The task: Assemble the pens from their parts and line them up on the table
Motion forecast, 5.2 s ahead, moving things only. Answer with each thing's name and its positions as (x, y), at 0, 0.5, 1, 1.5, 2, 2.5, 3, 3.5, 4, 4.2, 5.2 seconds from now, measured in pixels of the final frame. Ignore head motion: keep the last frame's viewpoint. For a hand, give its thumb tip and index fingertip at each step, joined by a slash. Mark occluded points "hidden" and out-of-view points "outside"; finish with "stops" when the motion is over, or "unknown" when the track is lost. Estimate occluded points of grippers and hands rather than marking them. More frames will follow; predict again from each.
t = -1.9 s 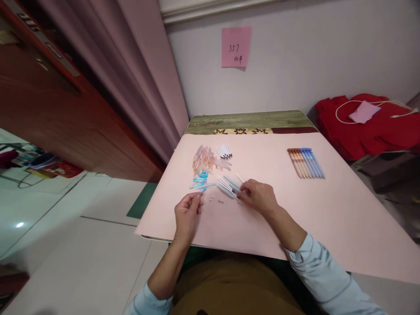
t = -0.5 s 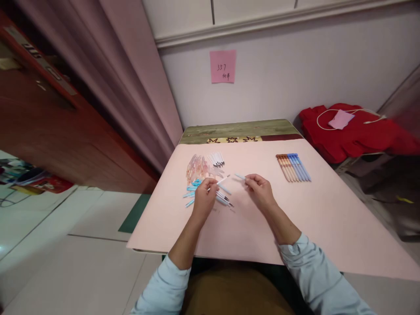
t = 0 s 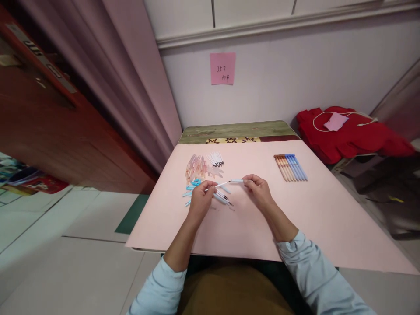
light blue pen barrel: (237, 182) (230, 187) (232, 187) (238, 180) (236, 184) (236, 184) (239, 188) stops
left hand: (215, 188)/(218, 186) (213, 186)/(217, 186) (211, 180)/(207, 165) (192, 188)/(191, 184) (171, 197)/(172, 196) (174, 199)/(176, 199) (185, 201)/(186, 200) (176, 196)/(176, 197) (180, 191)/(183, 192) (185, 191)/(189, 192) (187, 190)/(191, 189)
right hand: (245, 182)/(243, 182) (237, 189)/(236, 189) (236, 191)/(236, 189) (241, 185)/(241, 186) (243, 189)/(243, 189) (243, 188)/(244, 188) (247, 191)/(247, 191) (250, 185)/(251, 188) stops

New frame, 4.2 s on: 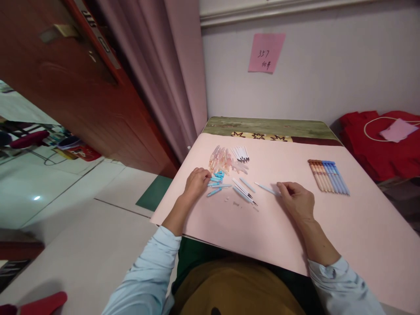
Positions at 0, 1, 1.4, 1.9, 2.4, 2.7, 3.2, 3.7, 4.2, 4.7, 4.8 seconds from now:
light blue pen barrel: (268, 190) (267, 189) (268, 189) (264, 186) (265, 187) (263, 186) stops
light blue pen top section: hidden hidden (248, 184) (268, 188) (276, 183) (272, 185) (266, 184) (258, 190) stops
left hand: (208, 179)/(211, 181) (211, 179)/(216, 179) (251, 191)/(247, 190) (259, 192)/(255, 189) (220, 179)/(222, 182) (224, 181)/(226, 181) (236, 175)/(238, 175) (254, 186)/(253, 185) (249, 184)/(254, 181) (249, 185)/(256, 173) (249, 184)/(253, 173)
right hand: (280, 184)/(280, 187) (280, 184)/(280, 187) (275, 186)/(272, 187) (269, 188)/(269, 191) (278, 181)/(276, 184) (274, 183)/(272, 185) (264, 189)/(264, 189) (262, 196)/(259, 193) (263, 198)/(258, 191) stops

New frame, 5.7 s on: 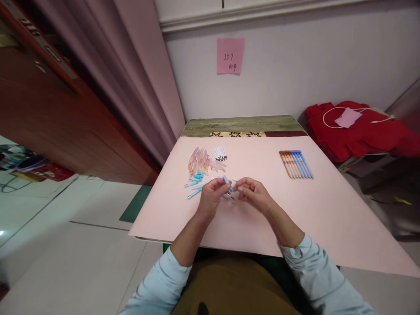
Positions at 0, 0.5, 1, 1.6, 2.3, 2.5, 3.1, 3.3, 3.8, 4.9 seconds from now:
light blue pen barrel: (235, 182) (229, 187) (211, 189) stops
light blue pen top section: (228, 184) (198, 187) (197, 192) (204, 193) (214, 202) (214, 202) (215, 208) (214, 206) (196, 188) (204, 190)
left hand: (230, 185)/(228, 184) (198, 187)/(200, 183) (195, 190)/(200, 186) (203, 195)/(206, 191) (210, 204)/(214, 202) (209, 204)/(214, 202) (212, 208)/(217, 206) (212, 207)/(215, 204) (195, 190)/(198, 189) (202, 195)/(203, 191)
right hand: (239, 188)/(238, 187) (240, 191)/(241, 194) (240, 204)/(239, 204) (233, 202)/(235, 204) (221, 202)/(225, 206) (222, 204)/(226, 207) (217, 205)/(228, 214) (216, 202)/(225, 208) (231, 184)/(232, 186) (222, 181)/(221, 181)

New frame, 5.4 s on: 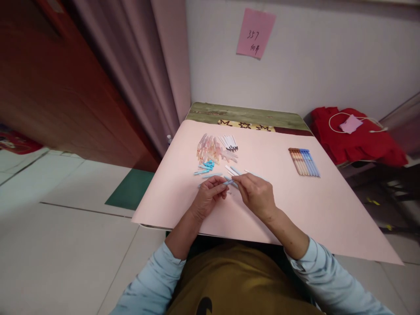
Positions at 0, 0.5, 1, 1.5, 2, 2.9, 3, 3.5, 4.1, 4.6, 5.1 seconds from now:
light blue pen barrel: (248, 173) (248, 173) (255, 174) (244, 184) (246, 188) (240, 191) (240, 192) (241, 193) (237, 192) (241, 192) (237, 190)
light blue pen top section: (228, 182) (226, 182) (219, 176) (222, 181) (217, 180) (214, 177) (214, 178) (214, 178) (217, 181) (217, 180) (222, 179)
left hand: (227, 186)/(226, 183) (223, 185)/(222, 182) (216, 180)/(215, 177) (221, 183)/(219, 181) (217, 180)/(217, 178) (218, 179)/(219, 179) (218, 179)/(219, 179) (218, 180)/(219, 180) (221, 181)/(221, 181) (220, 180)/(220, 180) (225, 178)/(224, 180)
right hand: (238, 181)/(233, 179) (255, 175)/(250, 170) (264, 178)/(263, 178) (253, 189)/(250, 185) (250, 191)/(245, 187) (245, 198)/(240, 191) (244, 197)/(240, 191) (245, 197)/(245, 194) (244, 196)/(244, 195) (245, 197)/(244, 191) (246, 198)/(246, 199)

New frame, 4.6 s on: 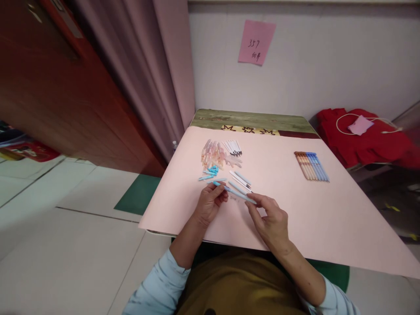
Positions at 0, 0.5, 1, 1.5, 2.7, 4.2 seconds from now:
light blue pen barrel: (245, 198) (242, 196) (252, 199) (257, 201) (259, 210) (274, 191)
light blue pen top section: (221, 186) (226, 185) (235, 185) (241, 188) (247, 195) (268, 180)
left hand: (225, 186)/(225, 186) (230, 184)/(229, 185) (244, 187)/(240, 186) (250, 191)/(245, 188) (243, 186)/(244, 186) (204, 169)/(206, 170)
right hand: (251, 203)/(249, 196) (251, 204)/(251, 205) (262, 203)/(254, 209) (266, 208)/(262, 215) (261, 216)/(259, 216) (274, 195)/(272, 195)

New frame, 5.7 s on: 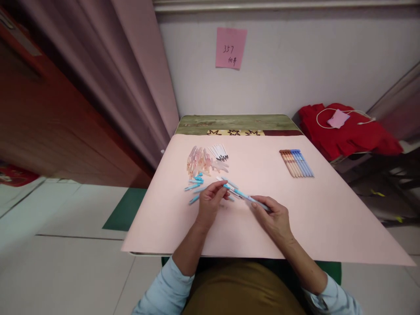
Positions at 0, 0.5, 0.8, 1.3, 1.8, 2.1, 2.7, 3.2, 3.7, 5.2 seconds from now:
light blue pen barrel: (257, 203) (256, 203) (256, 203) (246, 201) (259, 182) (288, 163) (280, 159) (280, 159) (279, 159) (285, 165)
light blue pen top section: (241, 194) (240, 194) (240, 194) (234, 194) (251, 171) (284, 152) (277, 153) (277, 153) (276, 152) (281, 155)
turquoise pen clip cap: (227, 186) (230, 187) (232, 189) (228, 189) (246, 166) (281, 147) (277, 150) stops
left hand: (226, 189)/(227, 182) (228, 190)/(229, 183) (230, 191)/(230, 185) (229, 191)/(229, 185) (213, 183)/(209, 173) (190, 194)/(186, 186) (191, 200)/(190, 195) (192, 200)/(191, 196) (192, 200)/(191, 197) (198, 210)/(203, 208)
right hand: (254, 204)/(252, 199) (253, 205)/(252, 200) (253, 205)/(252, 200) (250, 204)/(249, 203) (267, 190)/(267, 190) (294, 168)/(294, 170) (287, 165)/(287, 166) (285, 163)/(286, 164) (284, 163)/(285, 163) (315, 184)/(324, 172)

